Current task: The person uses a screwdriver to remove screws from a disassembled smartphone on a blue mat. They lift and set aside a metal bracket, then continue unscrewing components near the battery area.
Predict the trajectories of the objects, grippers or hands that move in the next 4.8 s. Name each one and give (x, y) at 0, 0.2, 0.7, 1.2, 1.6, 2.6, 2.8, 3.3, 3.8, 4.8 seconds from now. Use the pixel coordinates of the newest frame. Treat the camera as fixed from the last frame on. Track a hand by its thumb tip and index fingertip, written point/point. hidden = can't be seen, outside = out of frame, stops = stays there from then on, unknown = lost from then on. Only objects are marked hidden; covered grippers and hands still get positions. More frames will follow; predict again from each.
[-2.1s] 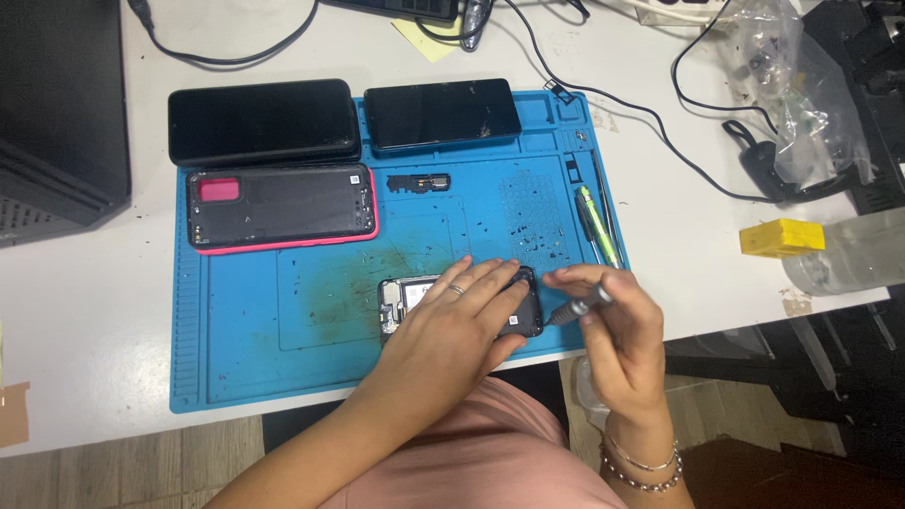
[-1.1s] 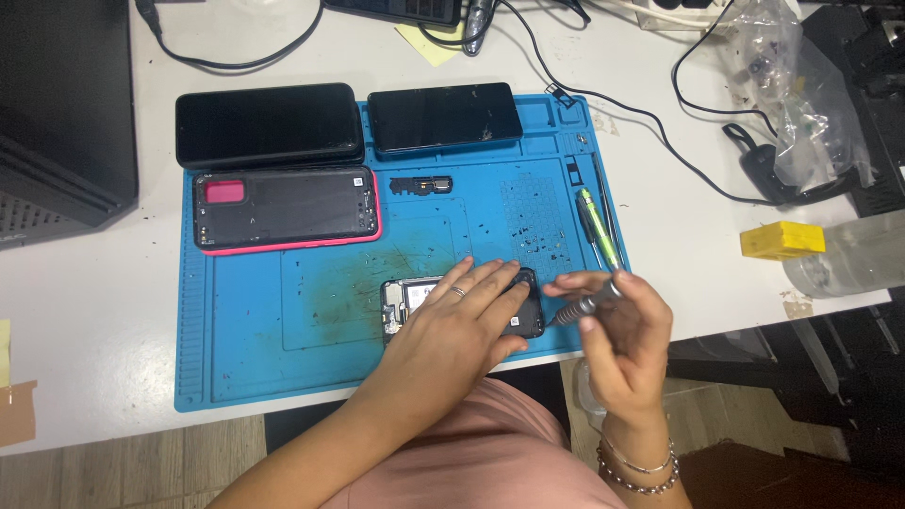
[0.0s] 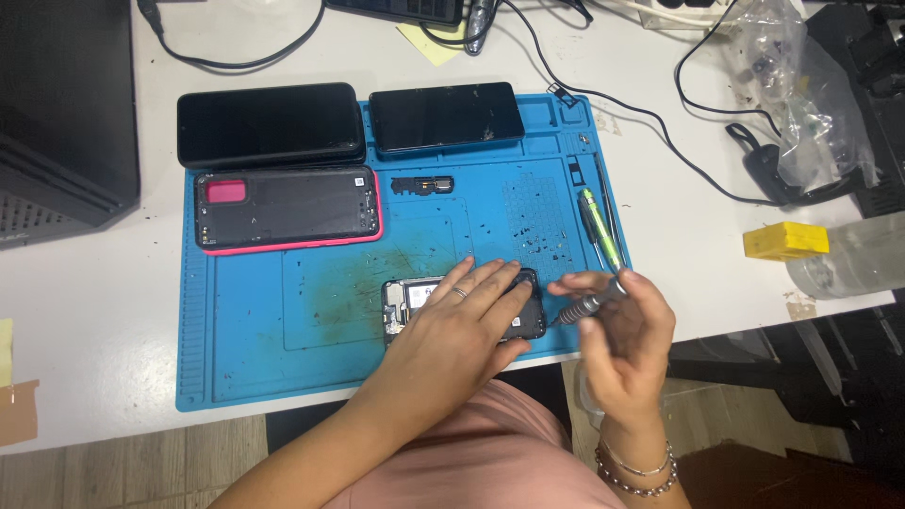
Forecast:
silver precision screwdriver: (588, 304) (588, 305) (586, 304) (588, 308) (588, 305) (596, 306) (594, 305) (608, 307) (613, 298) (640, 279)
left hand: (526, 347)/(528, 287) (526, 346)/(529, 287) (525, 346)/(528, 287) (526, 345)/(528, 287) (526, 347)/(529, 288) (526, 348)/(529, 288) (525, 347)/(528, 288) (527, 349)/(531, 288) (514, 315)/(518, 313) (484, 319)/(487, 286)
right hand: (585, 323)/(625, 281) (590, 325)/(623, 279) (583, 326)/(622, 282) (587, 322)/(622, 282) (582, 325)/(620, 280) (574, 324)/(633, 284) (573, 325)/(631, 286) (581, 320)/(653, 285) (582, 309)/(676, 278) (604, 285)/(702, 259)

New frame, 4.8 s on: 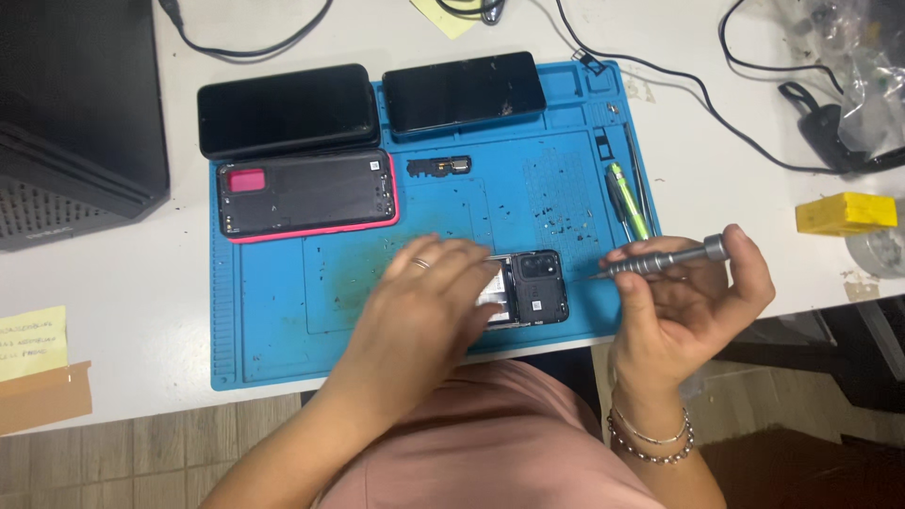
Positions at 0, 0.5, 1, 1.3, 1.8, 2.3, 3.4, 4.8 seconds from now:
silver precision screwdriver: (665, 260) (625, 348) (653, 344) (654, 332) (674, 297) (674, 277) (612, 216) (583, 204)
black square motherboard cover: (539, 287) (539, 287) (539, 287) (543, 286) (546, 283) (517, 263) (497, 197) (496, 211)
left hand: (496, 304)/(499, 270) (528, 324)/(544, 262) (533, 322)/(541, 256) (530, 322)/(536, 258) (532, 317)/(540, 258) (512, 307)/(504, 235) (459, 176)/(473, 185) (468, 185)/(478, 211)
right hand: (625, 267)/(735, 238) (591, 355)/(674, 331) (619, 352)/(718, 335) (617, 337)/(719, 318) (636, 297)/(748, 281) (643, 278)/(761, 249) (592, 213)/(672, 178) (558, 207)/(622, 163)

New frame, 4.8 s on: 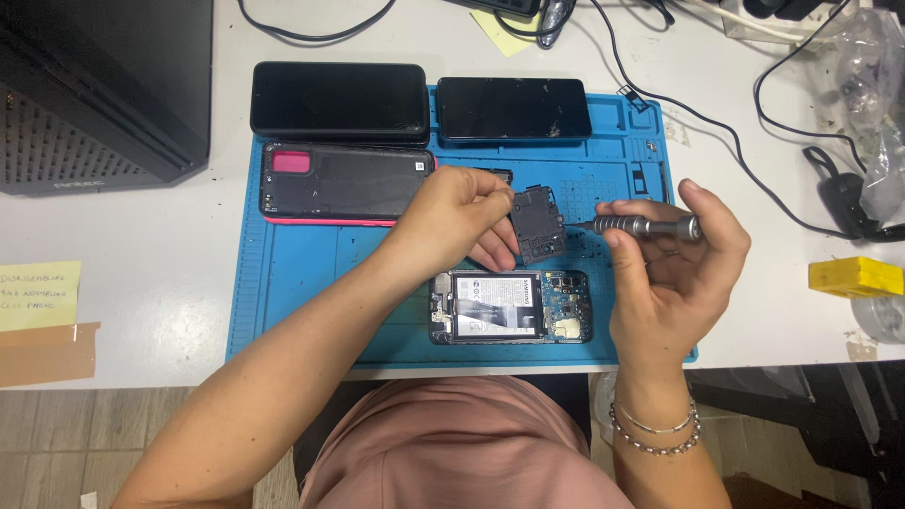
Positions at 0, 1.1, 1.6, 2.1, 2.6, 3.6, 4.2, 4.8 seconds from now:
silver precision screwdriver: (639, 226) (636, 228) (633, 227) (621, 225) (652, 233) (712, 244) (701, 239) (700, 226)
black square motherboard cover: (537, 223) (536, 225) (536, 226) (534, 231) (534, 221) (566, 186) (566, 180) (559, 182)
left hand: (514, 194)/(519, 221) (512, 199)/(524, 208) (511, 200)/(524, 214) (510, 209)/(524, 222) (501, 211)/(515, 225) (543, 191)/(549, 176) (540, 200)/(533, 187) (491, 321)/(517, 261)
right hand: (611, 226)/(686, 192) (608, 229)/(681, 195) (606, 230)/(679, 193) (592, 227)/(657, 185) (627, 236)/(702, 202) (686, 240)/(779, 216) (676, 236)/(769, 212) (692, 229)/(779, 189)

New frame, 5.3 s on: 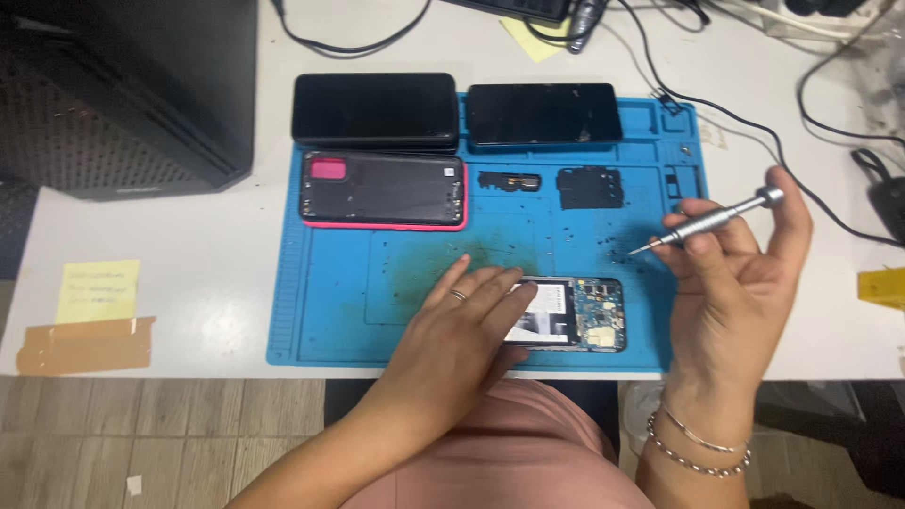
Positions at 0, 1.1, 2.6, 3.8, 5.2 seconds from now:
silver precision screwdriver: (710, 221) (711, 231) (707, 230) (700, 228) (654, 256)
narrow black speaker module: (509, 181) (522, 183) (468, 312) stops
left hand: (521, 348)/(534, 291) (503, 178)/(503, 179) (460, 318)/(480, 280) (469, 340)/(469, 290) (427, 243)/(435, 254)
right hand: (687, 232)/(775, 175) (686, 240)/(792, 184) (681, 233)/(787, 188) (671, 232)/(781, 183) (624, 262)/(725, 217)

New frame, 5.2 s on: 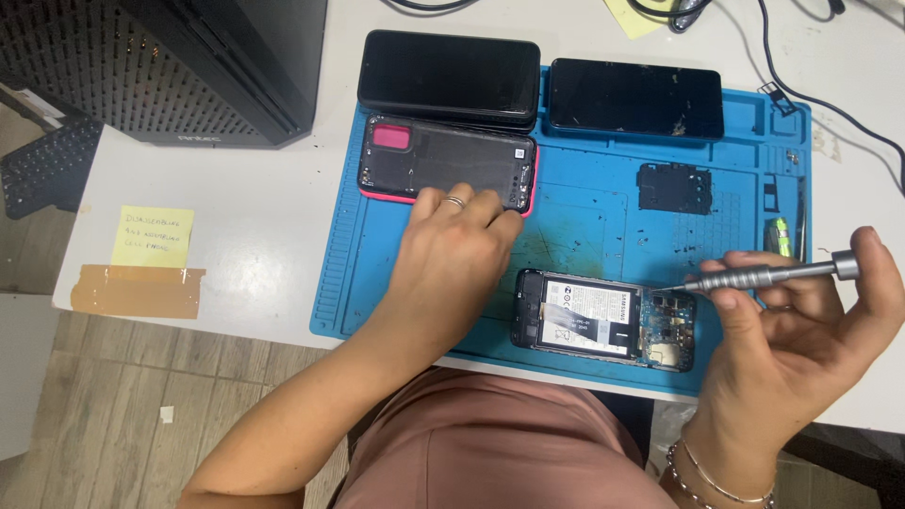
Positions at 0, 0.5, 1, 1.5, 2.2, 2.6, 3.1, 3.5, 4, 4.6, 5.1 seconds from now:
silver precision screwdriver: (761, 276) (762, 277) (761, 276) (760, 275) (663, 280) (584, 270) (572, 270) (569, 273) (567, 275) (551, 291) (535, 290)
left hand: (493, 228)/(499, 240) (515, 273)/(515, 284) (520, 288)/(517, 298) (522, 290)/(522, 290) (520, 293)/(528, 274) (520, 334)/(534, 281) (515, 336)/(532, 278) (515, 334)/(530, 278) (514, 335)/(531, 277) (513, 338)/(527, 265) (512, 336)/(524, 273)
right hand: (720, 277)/(866, 243) (723, 281)/(867, 242) (723, 279)/(867, 240) (721, 279)/(864, 239) (633, 291)/(753, 234) (560, 290)/(631, 224) (553, 290)/(621, 226) (549, 294)/(614, 233) (547, 297)/(609, 234) (533, 306)/(572, 264) (540, 307)/(557, 263)

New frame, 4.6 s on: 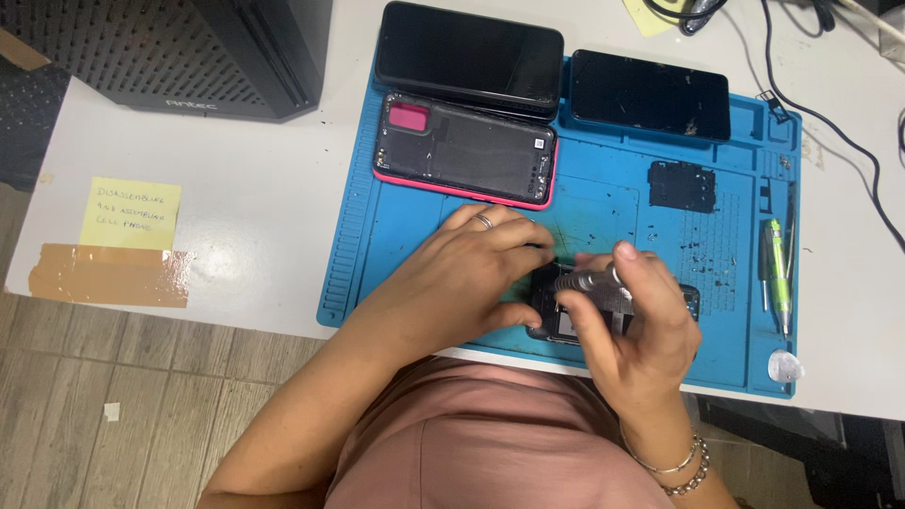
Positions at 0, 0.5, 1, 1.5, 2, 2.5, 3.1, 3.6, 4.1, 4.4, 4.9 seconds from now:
silver precision screwdriver: (591, 284) (578, 282) (578, 286) (597, 281) (730, 294) (726, 297) (715, 297) (704, 296) (694, 296) (648, 272) (625, 264)
left hand: (537, 331)/(552, 258) (535, 329)/(548, 266) (533, 331)/(548, 263) (510, 276)/(520, 263) (546, 283)/(540, 285) (574, 290)/(571, 290) (565, 301)/(571, 290) (550, 310)/(566, 288) (556, 308)/(569, 289) (551, 311)/(557, 290) (550, 311)/(557, 274)
right hand: (566, 298)/(620, 258) (576, 300)/(610, 257) (558, 297)/(600, 258) (585, 297)/(653, 249) (688, 292)/(819, 268) (689, 305)/(807, 271) (679, 304)/(795, 268) (666, 304)/(782, 270) (656, 305)/(771, 271) (617, 289)/(714, 233) (595, 283)/(681, 225)

